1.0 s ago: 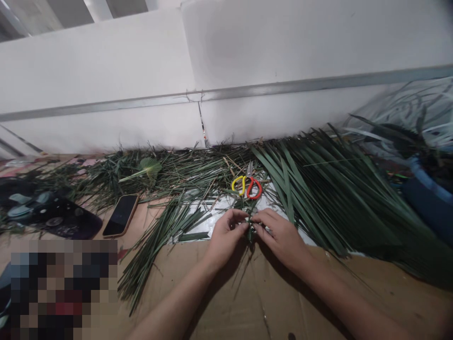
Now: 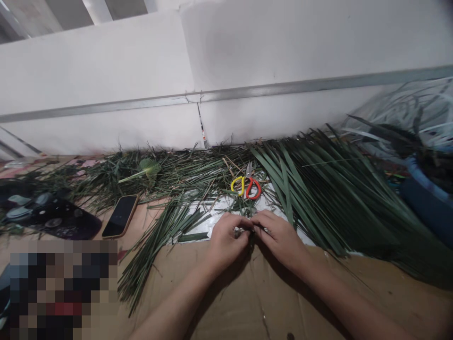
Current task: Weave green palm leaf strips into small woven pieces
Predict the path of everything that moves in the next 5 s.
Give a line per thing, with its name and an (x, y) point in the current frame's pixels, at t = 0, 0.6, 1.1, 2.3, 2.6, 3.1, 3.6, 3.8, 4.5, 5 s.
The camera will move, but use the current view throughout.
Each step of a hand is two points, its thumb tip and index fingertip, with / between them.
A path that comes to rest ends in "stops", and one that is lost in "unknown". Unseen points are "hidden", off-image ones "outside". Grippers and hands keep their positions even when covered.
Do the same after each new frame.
woven green palm leaf piece: (252, 231) (252, 231) (250, 229) (242, 222) (241, 221) (247, 220) stops
left hand: (244, 233)/(253, 230) (245, 232)/(251, 228) (243, 226)/(247, 227) (231, 209)/(236, 217) (229, 208)/(232, 214) (238, 214)/(240, 219) (246, 221)/(248, 225) (246, 222)/(246, 224) (239, 214)/(237, 220) (242, 216)/(242, 220)
right hand: (255, 225)/(249, 229) (255, 224)/(249, 229) (255, 225)/(247, 228) (255, 224)/(253, 222) (255, 225)/(251, 223) (257, 221)/(252, 220) (255, 218)/(254, 218) (255, 218)/(251, 217) (259, 216)/(254, 215) (252, 224)/(251, 219)

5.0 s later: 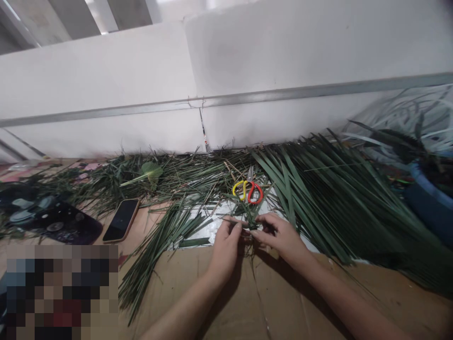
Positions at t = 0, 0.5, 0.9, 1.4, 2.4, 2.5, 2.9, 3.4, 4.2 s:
left hand: (245, 221)/(244, 225) (242, 221)/(244, 223) (244, 221)/(243, 226) (249, 232)/(249, 229) (240, 234)/(252, 228) (241, 232)/(250, 225) (244, 225)/(243, 217) (242, 222)/(238, 215) (249, 225)/(244, 220)
right hand: (254, 229)/(253, 224) (257, 229)/(259, 231) (256, 230)/(255, 229) (257, 231)/(254, 228) (259, 230)/(258, 227) (259, 228)/(258, 227) (257, 226)/(252, 226) stops

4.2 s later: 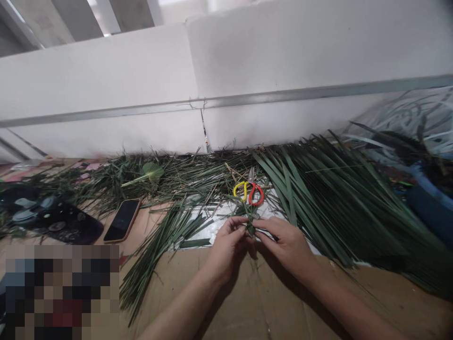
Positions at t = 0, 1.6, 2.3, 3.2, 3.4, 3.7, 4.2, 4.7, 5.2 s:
woven green palm leaf piece: (251, 228) (253, 230) (254, 230) (254, 235) (251, 237) (250, 237) (248, 231) (249, 230) (254, 224)
left hand: (250, 227)/(245, 222) (249, 232)/(250, 232) (246, 232)/(248, 231) (247, 232)/(250, 236) (246, 232)/(249, 237) (243, 231)/(245, 235) (243, 225)/(242, 222) (247, 225)/(243, 222) (262, 237)/(248, 224)
right hand: (260, 231)/(250, 228) (257, 234)/(251, 228) (257, 234)/(251, 232) (256, 228)/(256, 232) (256, 228)/(257, 231) (258, 228)/(260, 230) (260, 227)/(254, 221) (257, 230)/(251, 229) (264, 227)/(261, 232)

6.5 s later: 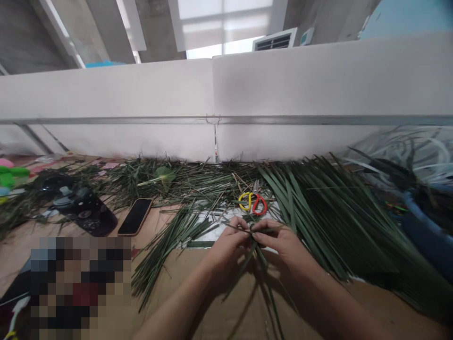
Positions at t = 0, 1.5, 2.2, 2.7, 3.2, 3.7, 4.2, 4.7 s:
left hand: (255, 239)/(246, 231) (258, 236)/(252, 230) (255, 231)/(252, 236) (248, 230)/(249, 234) unknown
right hand: (252, 234)/(253, 231) (257, 229)/(259, 231) (256, 234)/(256, 235) (256, 233)/(257, 235) (255, 234)/(256, 238) stops

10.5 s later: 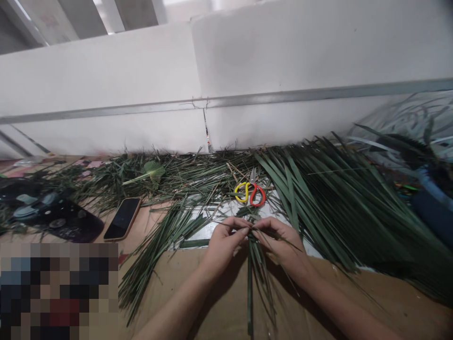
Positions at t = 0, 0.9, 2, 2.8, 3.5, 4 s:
left hand: (252, 230)/(249, 229) (251, 227)/(249, 227) (256, 234)/(249, 232) (249, 223)/(248, 225) stops

